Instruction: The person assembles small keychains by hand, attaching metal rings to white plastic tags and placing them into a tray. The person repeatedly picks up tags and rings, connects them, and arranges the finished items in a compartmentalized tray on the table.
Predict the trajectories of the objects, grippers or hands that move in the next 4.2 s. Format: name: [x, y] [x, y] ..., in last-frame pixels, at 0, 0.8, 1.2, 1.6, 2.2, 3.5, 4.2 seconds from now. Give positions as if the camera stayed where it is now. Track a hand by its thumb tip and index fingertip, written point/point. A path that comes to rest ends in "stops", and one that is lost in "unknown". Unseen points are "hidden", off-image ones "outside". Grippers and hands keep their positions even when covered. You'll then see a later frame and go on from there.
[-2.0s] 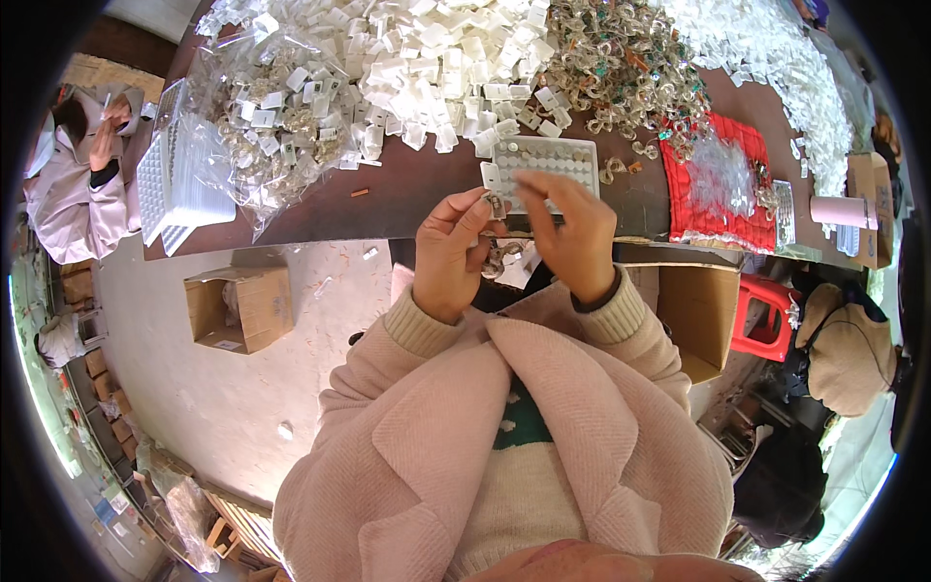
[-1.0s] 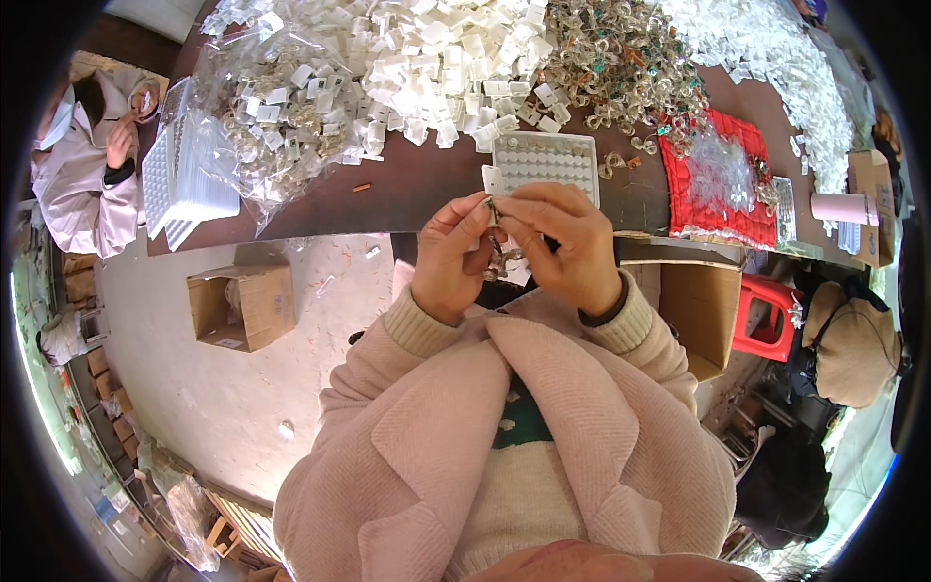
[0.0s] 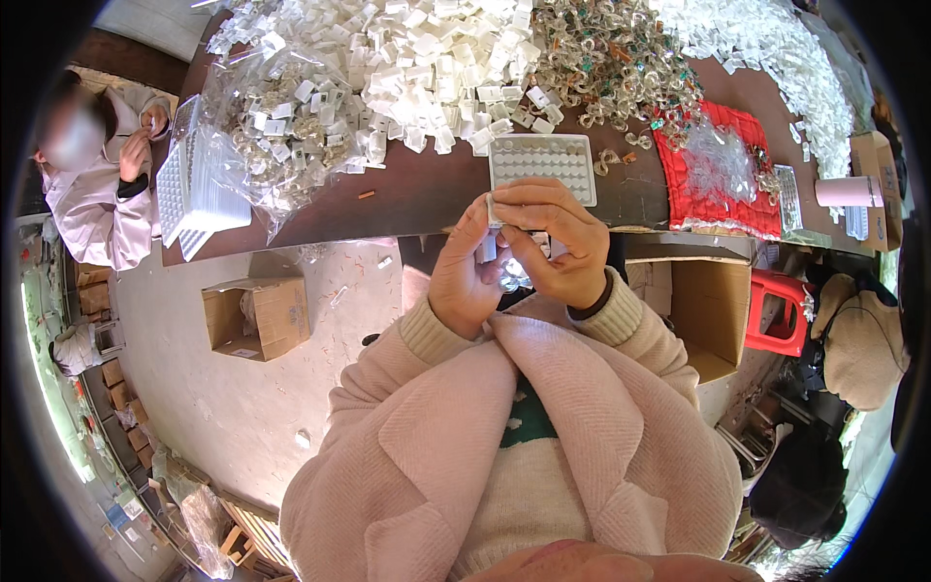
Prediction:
light-up ring with white plastic case: [495, 221] [508, 222] [506, 225] [525, 229] [524, 225] [546, 242] [533, 231]
left hand: [474, 212]/[498, 193] [483, 217]/[507, 203] [476, 210]/[500, 209] [505, 213]/[528, 209] [508, 211]/[519, 204] [531, 233]/[537, 217] [516, 216]/[526, 208]
right hand: [511, 225]/[502, 210] [525, 230]/[518, 213] [515, 230]/[517, 214] [576, 243]/[573, 217] [685, 195]/[689, 188] [567, 231]/[568, 227] [592, 198]/[592, 181]

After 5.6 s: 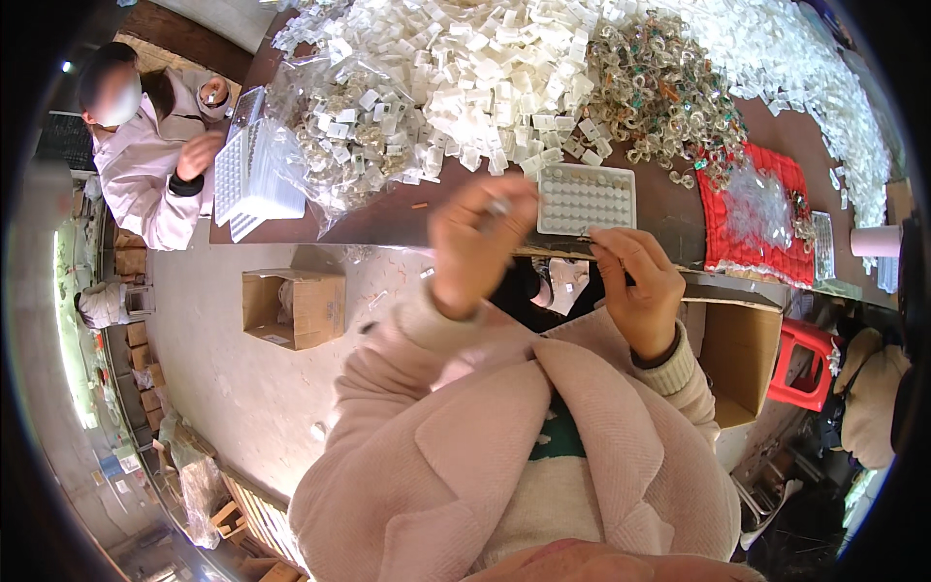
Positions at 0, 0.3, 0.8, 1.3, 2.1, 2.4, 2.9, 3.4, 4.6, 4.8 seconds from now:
clear LED ring: [599, 243] [621, 253] [628, 254] [626, 253] [590, 249] [580, 246] [571, 253] [553, 245] [533, 240] [537, 249]
white hinged plastic case: hidden hidden hidden [548, 167] [548, 220] [557, 228] [552, 236] [539, 220] [507, 197] [522, 202]
left hand: [519, 203]/[519, 186] [419, 108]/[405, 91] [529, 170]/[522, 159] [552, 174]/[548, 159] [556, 243]/[554, 214] [563, 250]/[558, 219] [558, 259]/[554, 231] [544, 248]/[527, 227] [499, 217]/[501, 205] [509, 219]/[510, 208]
right hand: [601, 250]/[600, 233] [611, 248]/[614, 236] [615, 250]/[619, 236] [616, 252]/[621, 240] [605, 251]/[607, 235] [594, 252]/[596, 235] [584, 260]/[584, 245] [566, 262]/[567, 239] [620, 203]/[620, 184] [624, 187]/[620, 172]

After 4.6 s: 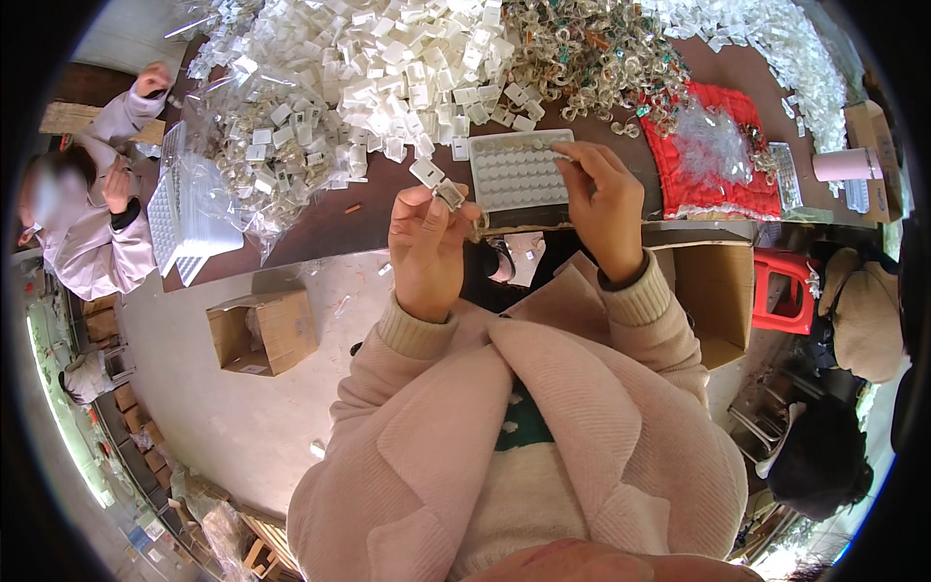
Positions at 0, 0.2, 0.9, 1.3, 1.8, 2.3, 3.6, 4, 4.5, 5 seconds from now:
clear LED ring: [474, 223] [481, 230] [490, 232] [498, 234] [498, 239] [497, 244] [483, 263] stops
white hinged plastic case: [438, 183] [456, 184] [470, 185] [485, 187] [486, 192] [487, 195] [479, 200] [502, 220] [491, 225] [497, 225]
left hand: [433, 206]/[433, 193] [445, 206]/[444, 194] [460, 208]/[457, 193] [472, 209]/[471, 192] [475, 210]/[476, 195] [475, 213]/[479, 200] [465, 217]/[471, 205] [475, 231]/[489, 222] [468, 222]/[488, 198] [470, 217]/[502, 205]
right hand: [561, 166]/[558, 146] [564, 148]/[557, 133] [556, 153]/[558, 140] [530, 183]/[530, 172] [507, 211]/[499, 193] [507, 205]/[498, 187] [497, 238]/[491, 213] [509, 210]/[504, 188] [503, 238]/[494, 224] [521, 254]/[511, 225]

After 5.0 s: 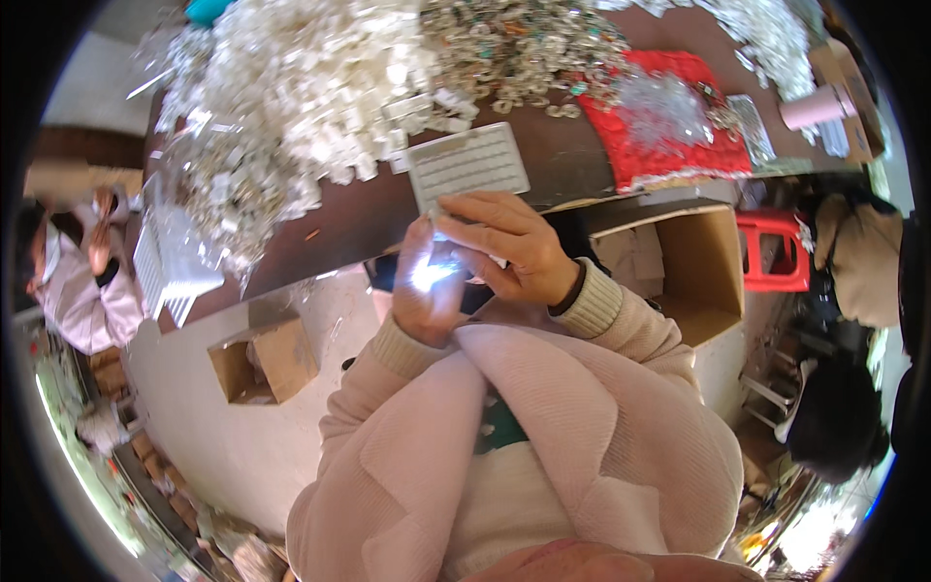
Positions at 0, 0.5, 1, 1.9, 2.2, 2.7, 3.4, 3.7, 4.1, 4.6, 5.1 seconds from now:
clear LED ring: [435, 271] [473, 261] [463, 271] [465, 276] [466, 275] hidden hidden hidden hidden hidden hidden
white hinged plastic case: [438, 228] [474, 225] [467, 232] [475, 234] [473, 235] [442, 229] [443, 224] [425, 236] [427, 211] hidden hidden
clear LED ring: hidden hidden hidden hidden hidden [561, 109] [484, 193] [464, 217] [489, 205] [525, 189] [482, 214]
left hand: [412, 226]/[445, 208] [455, 215]/[468, 220] [448, 226]/[465, 229] [450, 234]/[458, 218] [453, 237]/[457, 223] [428, 221]/[448, 206] [474, 212]/[469, 192] [451, 221]/[453, 209] [463, 194]/[463, 181] [436, 103]/[443, 96] [460, 209]/[457, 205]
right hand: [465, 253]/[446, 226] [630, 154]/[633, 146] [634, 143]/[638, 143] [489, 219]/[485, 215] [489, 222]/[485, 218] [567, 115]/[562, 101] [496, 198]/[499, 190] [481, 221]/[467, 198] [502, 211]/[494, 191] [534, 196]/[531, 181] [491, 207]/[490, 195]

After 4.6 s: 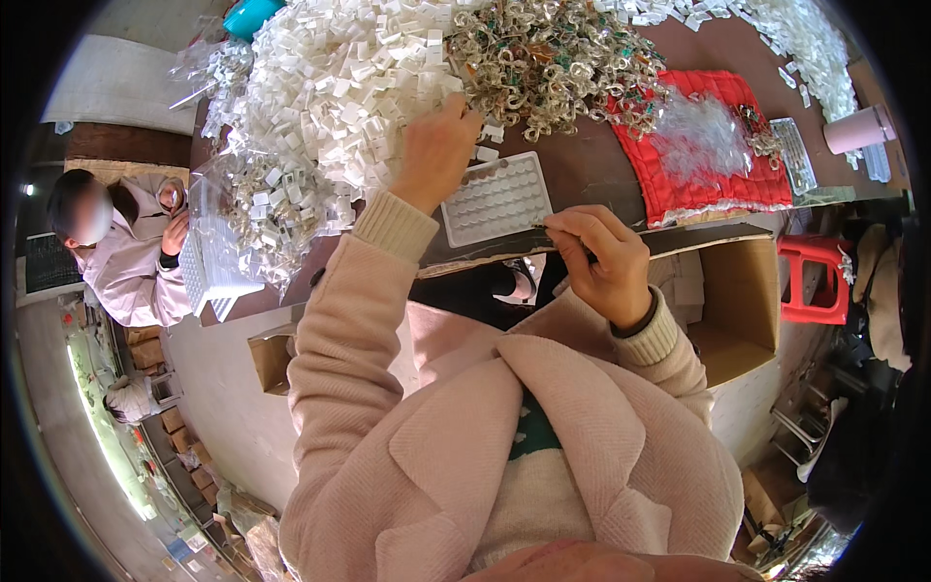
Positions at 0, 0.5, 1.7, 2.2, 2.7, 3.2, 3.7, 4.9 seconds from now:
clear LED ring: [547, 226] [498, 253] [460, 275] [455, 272] [465, 278] [460, 278] [460, 279] [452, 271]
white hinged plastic case: hidden [483, 244] [438, 246] [428, 239] [441, 226] [436, 231] [432, 242] [426, 238]
left hand: [467, 129]/[475, 121] [479, 245]/[477, 240] [456, 273]/[436, 257] [443, 266]/[425, 253] [446, 254]/[444, 231] [445, 255]/[440, 236] [447, 265]/[425, 253] [419, 257]/[417, 247]
right hand: [556, 232]/[553, 218] [507, 246]/[504, 236] [474, 286]/[458, 263] [465, 279]/[452, 253] [477, 266]/[461, 252] [475, 262]/[461, 245] [462, 273]/[457, 248] [455, 278]/[458, 260]

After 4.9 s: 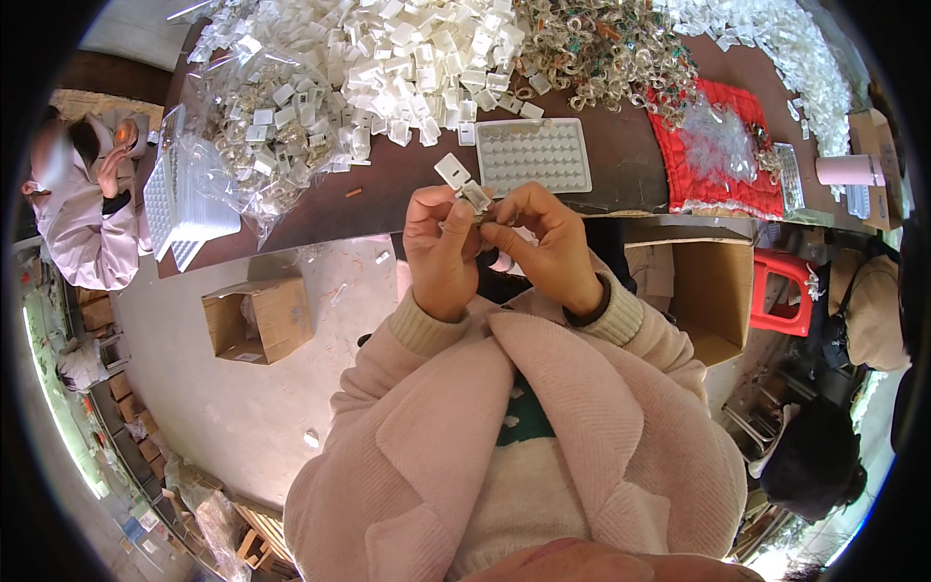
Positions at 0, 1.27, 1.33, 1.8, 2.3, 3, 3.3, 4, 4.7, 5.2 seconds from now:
clear LED ring: [487, 223] [491, 223] [495, 223] [495, 249] [489, 240] [488, 239] [491, 253] [485, 260] [477, 261] [517, 251]
white hinged plastic case: [463, 183] [482, 172] [484, 175] [490, 188] [477, 173] [476, 174] [486, 187] [499, 199] [467, 208] [514, 211]
left hand: [454, 203]/[451, 192] [467, 193]/[467, 177] [471, 195]/[470, 177] [471, 198]/[482, 187] [464, 185]/[469, 177] [465, 187]/[468, 177] [468, 200]/[474, 189] [475, 210]/[484, 201] [445, 203]/[473, 193] [497, 204]/[509, 200]
right hand: [487, 232]/[495, 211] [515, 188]/[512, 171] [510, 198]/[503, 178] [512, 202]/[497, 180] [536, 149]/[527, 125] [521, 157]/[515, 147] [506, 197]/[495, 186] [503, 188]/[500, 172] [492, 226]/[482, 208] [687, 169]/[692, 159]

